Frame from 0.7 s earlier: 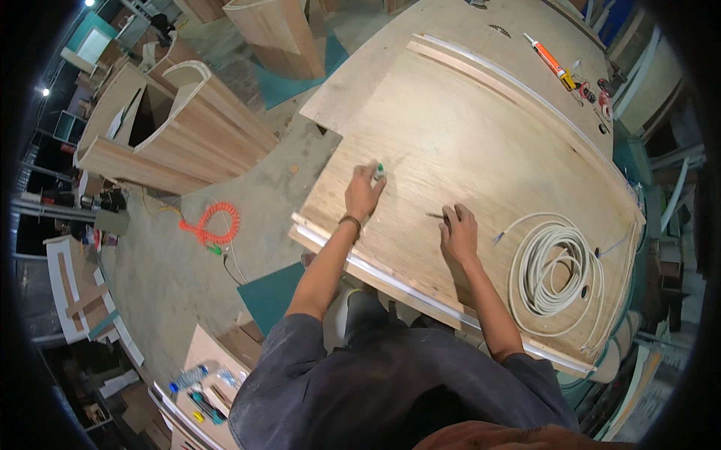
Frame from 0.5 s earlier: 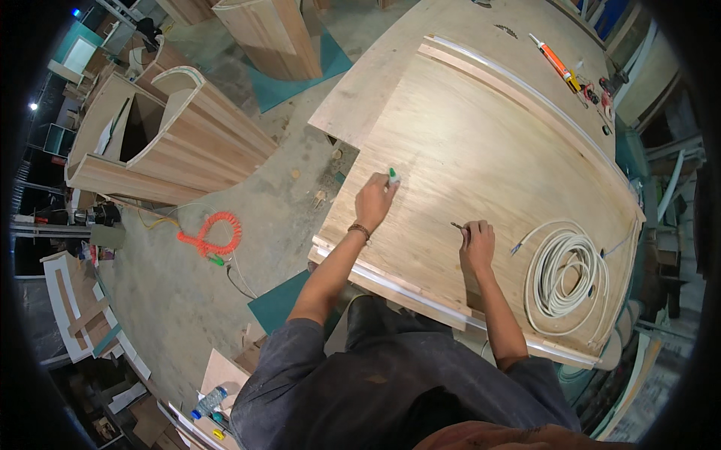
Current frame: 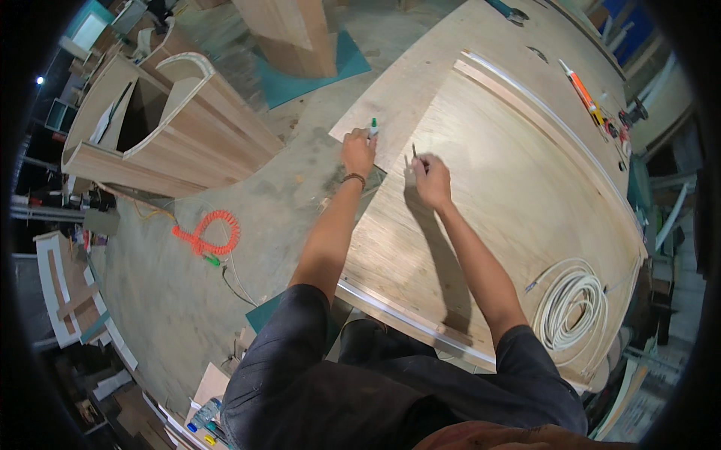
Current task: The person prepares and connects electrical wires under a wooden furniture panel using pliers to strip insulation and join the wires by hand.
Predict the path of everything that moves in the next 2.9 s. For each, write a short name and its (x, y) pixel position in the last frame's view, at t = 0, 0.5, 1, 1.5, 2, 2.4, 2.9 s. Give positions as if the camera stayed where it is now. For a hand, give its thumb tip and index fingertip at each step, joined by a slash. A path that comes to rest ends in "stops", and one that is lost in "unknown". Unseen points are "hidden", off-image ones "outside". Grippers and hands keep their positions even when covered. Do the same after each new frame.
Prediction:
dark pencil: (415, 154) (397, 116) (387, 138) stops
plastic water bottle with blue cap: (205, 415) (205, 415) (205, 415) (208, 412) (217, 421) (235, 397) (377, 293)
left hand: (375, 138)/(368, 133) (342, 187)/(328, 172) (263, 352)/(254, 348) (220, 396)/(223, 406) (203, 408)/(214, 424) (222, 387)/(245, 403) (385, 294)/(413, 272)
right hand: (417, 162)/(419, 160) (396, 123)/(401, 117) (391, 134)/(401, 117) (184, 197)/(181, 180) (136, 175)/(137, 168) (125, 277)/(125, 278) (202, 347)/(207, 352)

